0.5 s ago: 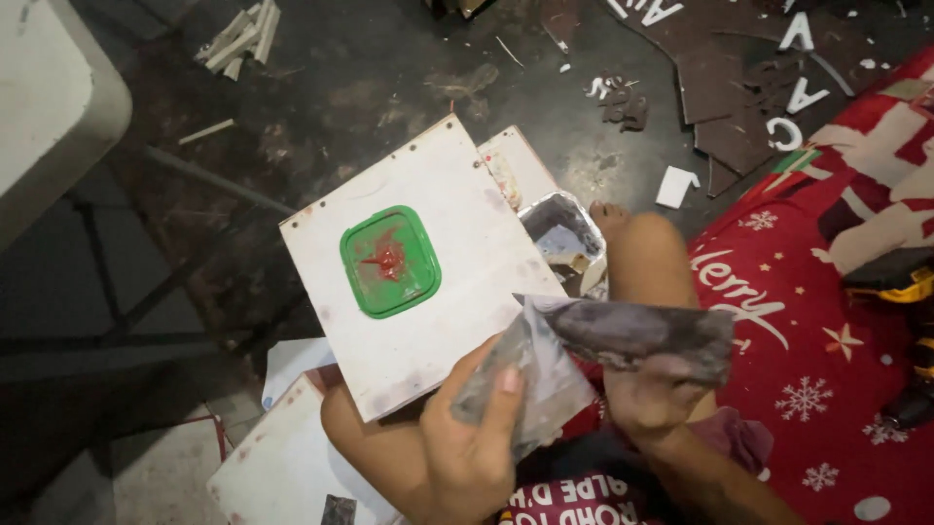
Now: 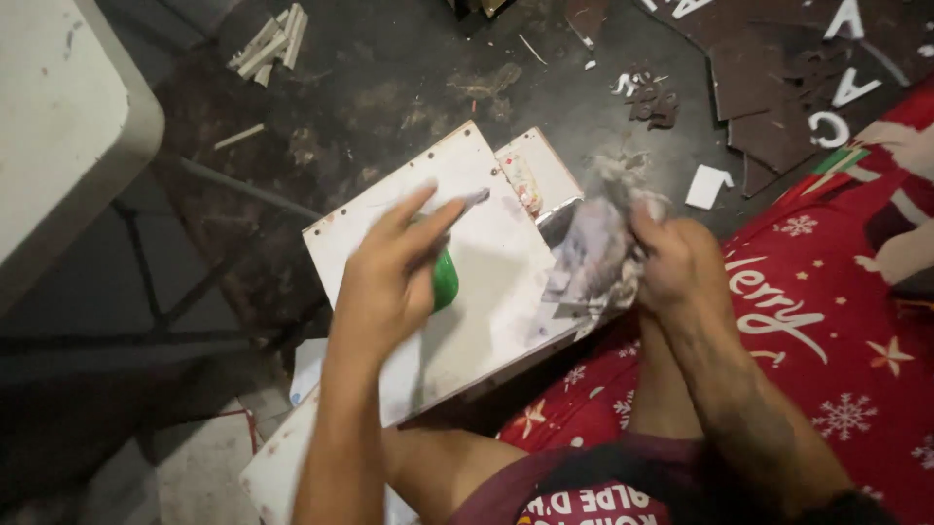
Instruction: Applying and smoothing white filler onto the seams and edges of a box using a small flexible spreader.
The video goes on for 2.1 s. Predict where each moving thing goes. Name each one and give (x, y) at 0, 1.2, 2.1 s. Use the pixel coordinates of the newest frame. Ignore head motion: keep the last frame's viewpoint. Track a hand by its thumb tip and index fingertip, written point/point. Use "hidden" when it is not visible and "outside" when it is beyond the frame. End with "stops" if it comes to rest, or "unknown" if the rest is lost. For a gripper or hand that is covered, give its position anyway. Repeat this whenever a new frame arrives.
wide metal scraper loaded with filler: (591, 257) (565, 244) (582, 237)
left hand: (434, 256)/(456, 209) (458, 188)/(464, 183) (431, 208)/(446, 171)
right hand: (638, 210)/(608, 214) (593, 207)/(556, 219) (617, 190)/(568, 195)

